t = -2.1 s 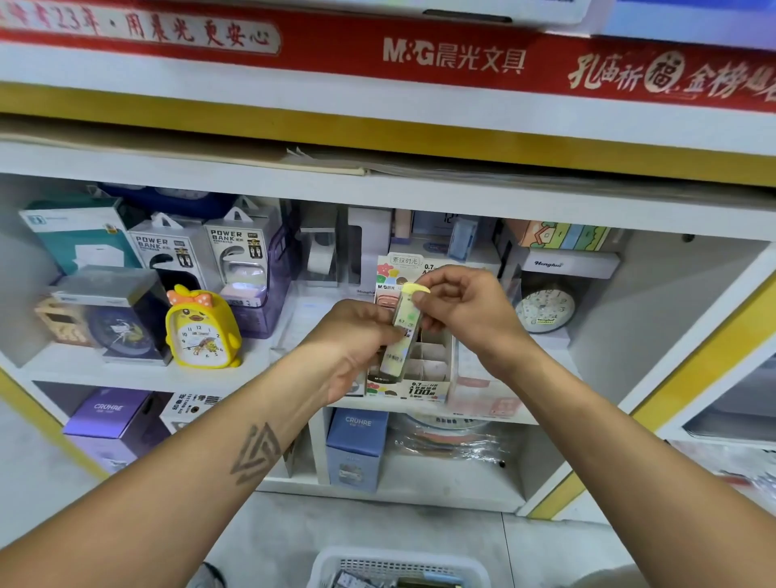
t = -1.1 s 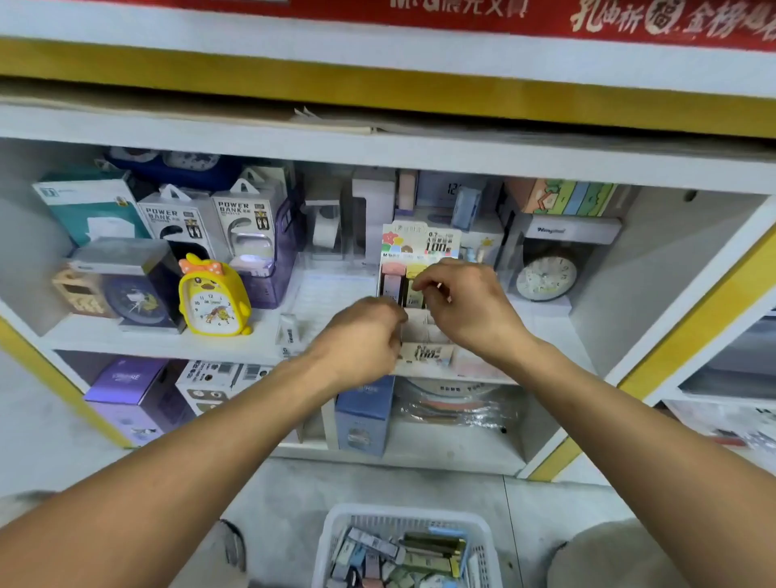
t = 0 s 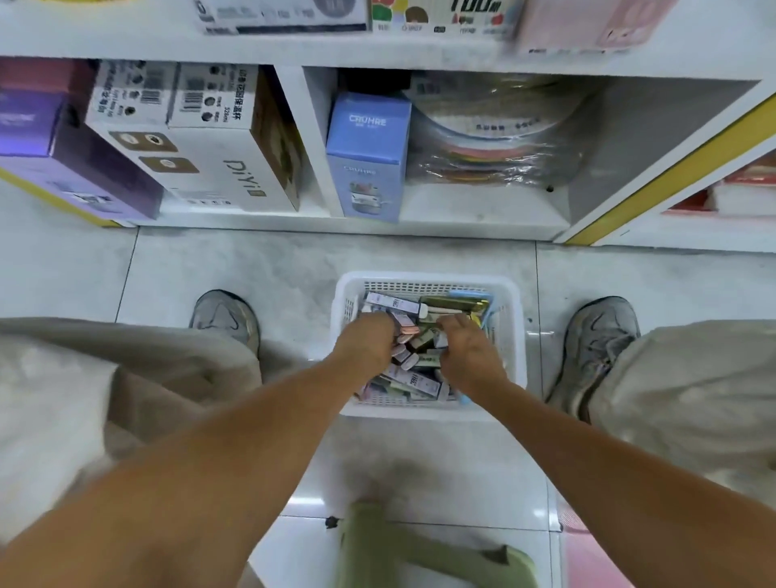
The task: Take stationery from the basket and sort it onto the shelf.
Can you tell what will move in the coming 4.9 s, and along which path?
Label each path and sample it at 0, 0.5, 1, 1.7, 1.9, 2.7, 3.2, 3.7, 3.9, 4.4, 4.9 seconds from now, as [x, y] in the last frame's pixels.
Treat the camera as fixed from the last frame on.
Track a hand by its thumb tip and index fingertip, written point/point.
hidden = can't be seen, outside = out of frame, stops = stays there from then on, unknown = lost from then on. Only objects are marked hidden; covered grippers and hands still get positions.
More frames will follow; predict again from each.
bunch of pencil lead cases: hidden hidden [413, 340] [418, 347] [431, 330] [446, 190] outside outside outside outside outside
left hand: [373, 349]/[384, 332] [373, 340]/[417, 298] [391, 351]/[424, 317] [404, 356]/[422, 326] [423, 349]/[428, 326] [530, 188]/[542, 141] outside outside outside outside outside
right hand: [448, 351]/[442, 321] [456, 343]/[441, 314] [460, 335]/[449, 311] [465, 330]/[451, 312] [468, 327]/[453, 310] [568, 25]/[566, 59] unknown

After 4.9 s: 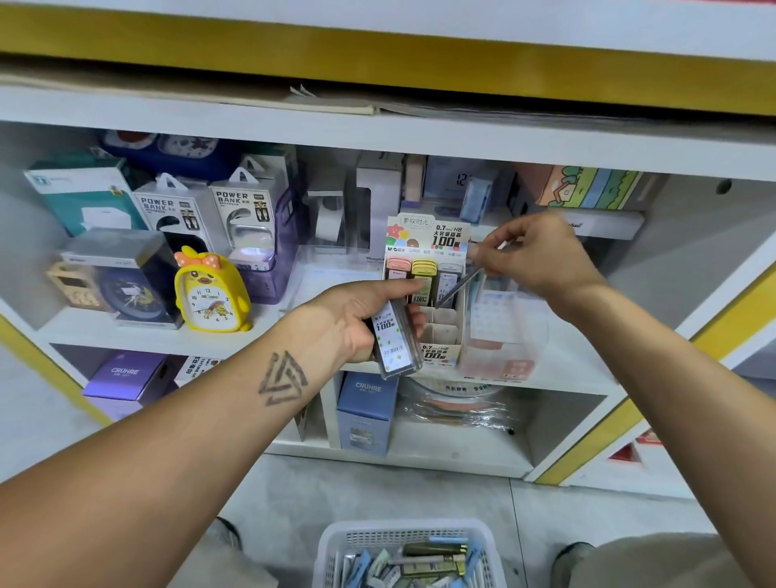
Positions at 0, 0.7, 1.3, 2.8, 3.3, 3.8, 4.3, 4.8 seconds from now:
bunch of pencil lead cases: [394, 335] [418, 326] [411, 334] [391, 322] [394, 322] [396, 321] [398, 323] [405, 322]
white-capped pencil lead case: hidden hidden [439, 321] [464, 277] [452, 280] [452, 277] [451, 281] [446, 288]
left hand: [430, 293]/[421, 304] [417, 313]/[427, 298] [443, 301]/[442, 297] [386, 315]/[397, 295] [392, 316]/[404, 299] [394, 316]/[407, 298] [397, 318]/[410, 300] [416, 316]/[422, 298]
right hand: [466, 255]/[479, 255] [464, 253]/[469, 240] [432, 280]/[427, 277] [481, 251]/[486, 239] [463, 259]/[464, 246] [466, 255]/[465, 244] [465, 260]/[464, 249] [452, 267]/[444, 270]

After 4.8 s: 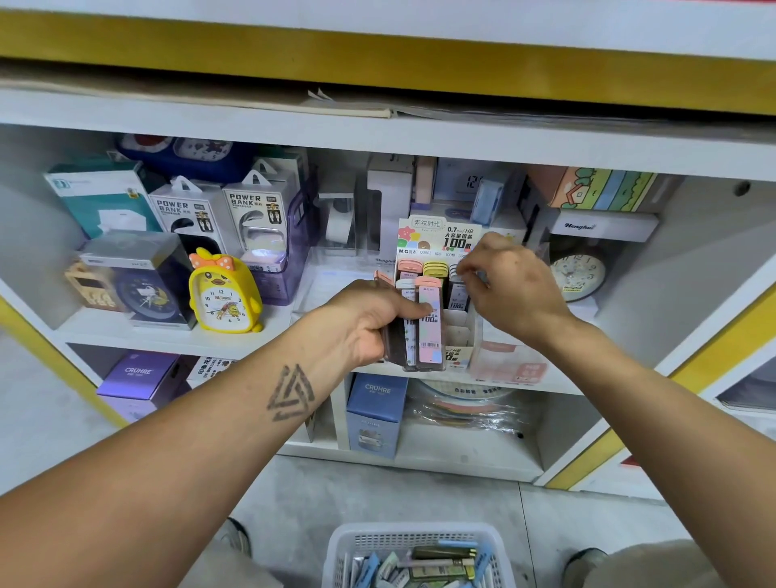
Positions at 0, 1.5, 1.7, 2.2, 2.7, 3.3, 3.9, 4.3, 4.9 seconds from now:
bunch of pencil lead cases: [417, 325] [379, 348] hidden hidden hidden hidden hidden hidden hidden
pink-capped pencil lead case: hidden [387, 297] [400, 285] [419, 276] [413, 279] [410, 286] [407, 292] stops
white-capped pencil lead case: hidden [381, 359] [365, 350] [358, 336] [366, 338] [408, 317] [463, 307] stops
left hand: [428, 318]/[434, 301] [391, 347]/[399, 335] [366, 340]/[378, 333] [357, 325]/[368, 316] [367, 326]/[375, 317] [419, 310]/[410, 286] [429, 364]/[442, 341] [423, 359]/[442, 341] [379, 551]/[370, 545]
right hand: [464, 269]/[456, 272] [399, 271]/[401, 270] [421, 252]/[429, 258] [432, 250]/[428, 236] [418, 259]/[425, 253] [422, 281]/[419, 270] [464, 290]/[466, 281] [493, 270]/[479, 270] [443, 573]/[434, 564]

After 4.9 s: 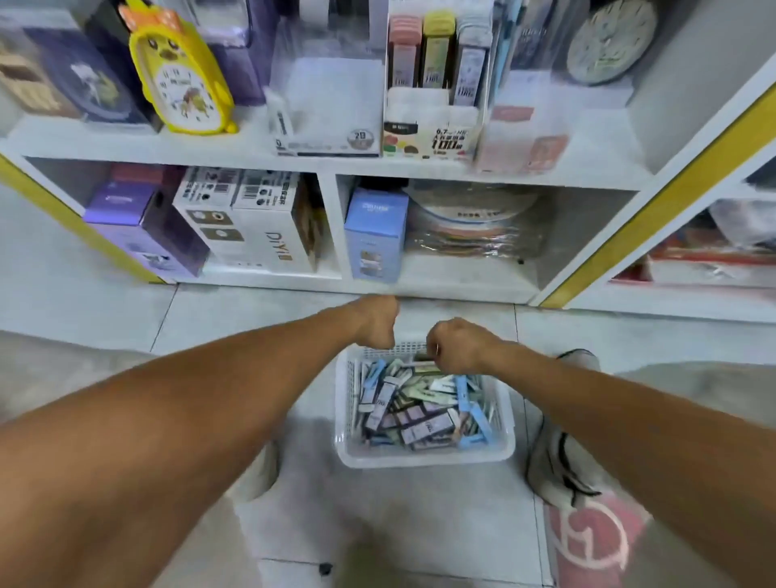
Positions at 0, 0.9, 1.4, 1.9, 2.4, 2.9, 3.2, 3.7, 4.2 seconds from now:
bunch of pencil lead cases: hidden hidden hidden hidden [409, 389] [426, 343] [415, 210] [331, 31] [191, 8]
white eraser: hidden hidden hidden hidden hidden [450, 320] [485, 145] [479, 26] [337, 51]
left hand: [384, 339]/[376, 336] [413, 426]/[413, 381] [415, 420]/[413, 374] [400, 417]/[410, 367] [394, 401]/[403, 353] [408, 360]/[429, 340] [424, 244]/[454, 211] [361, 62]/[352, 46] [226, 36]/[219, 30]
right hand: [442, 356]/[434, 353] [461, 409]/[453, 361] [447, 402]/[441, 358] [444, 394]/[441, 354] [457, 389]/[447, 359] [456, 325]/[448, 315] [502, 144]/[496, 141] [465, 47]/outside [350, 21]/[341, 2]

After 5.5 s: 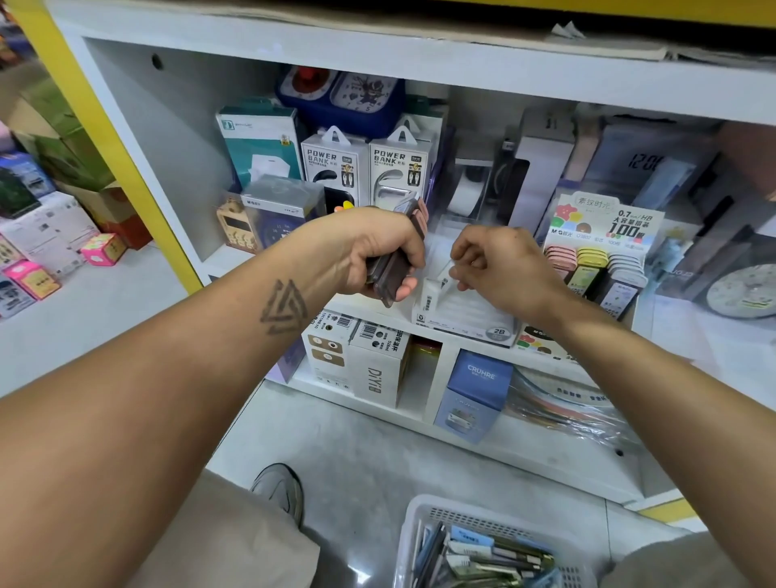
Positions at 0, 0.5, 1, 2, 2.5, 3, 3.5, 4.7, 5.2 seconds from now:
bunch of pencil lead cases: [398, 255] [414, 259] [489, 269] [497, 265] [514, 273] [482, 270] [494, 273] [480, 272] [497, 276]
pink-capped pencil lead case: hidden hidden hidden hidden [538, 289] [570, 290] [575, 276] [561, 292] hidden
pink-capped pencil lead case: hidden hidden hidden hidden hidden [500, 282] [512, 286] [568, 266] [577, 271]
left hand: [414, 269]/[411, 265] [440, 282]/[436, 281] [533, 262]/[529, 280] [516, 276]/[516, 272] [546, 281]/[548, 284] [496, 273]/[506, 279] [507, 279]/[513, 278] [504, 286]/[509, 280] [507, 301]/[511, 291]
right hand: [458, 267]/[455, 262] [474, 246]/[452, 234] [523, 241]/[527, 238] [579, 263]/[566, 259] [558, 253]/[560, 248] [596, 248]/[602, 253] [590, 246]/[590, 244] [597, 238]/[598, 239] [589, 239]/[598, 235]

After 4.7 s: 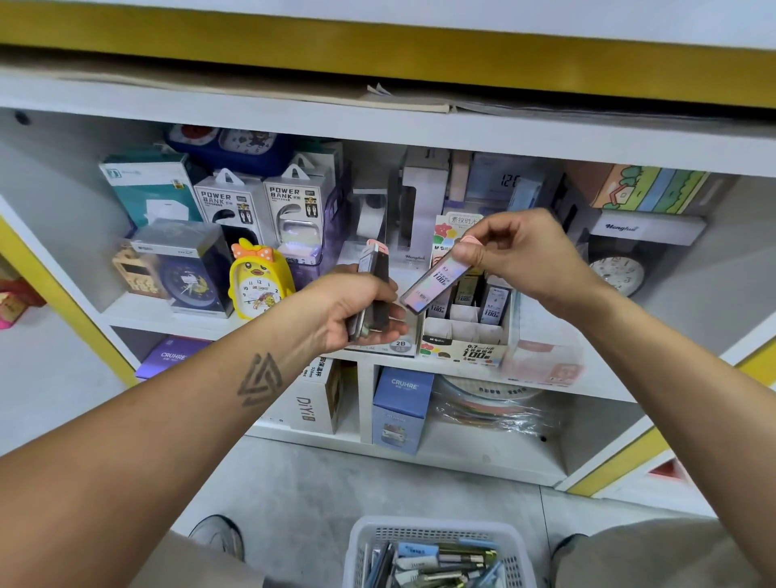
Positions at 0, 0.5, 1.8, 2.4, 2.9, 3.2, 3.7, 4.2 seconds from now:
pink-capped pencil lead case: [438, 278] [451, 280] [440, 298] hidden hidden hidden hidden hidden
pink-capped pencil lead case: hidden hidden [451, 281] [437, 291] hidden hidden hidden hidden
pale green eraser: hidden [371, 325] [385, 317] [402, 310] [398, 300] [403, 294] [360, 305] [356, 317]
white-capped pencil lead case: hidden hidden [373, 294] [374, 291] [360, 289] [342, 290] [268, 291] [286, 299]
left hand: [392, 301]/[397, 295] [395, 315]/[398, 305] [400, 312]/[414, 295] [402, 313]/[419, 309] [395, 302]/[411, 303] [382, 303]/[390, 308] [300, 270]/[293, 280] [285, 286]/[303, 278]
right hand: [456, 251]/[460, 251] [456, 252]/[464, 248] [463, 270]/[463, 254] [444, 278]/[456, 273] [427, 284]/[425, 275] [426, 272]/[425, 272] [371, 293]/[367, 287] [358, 298]/[355, 299]

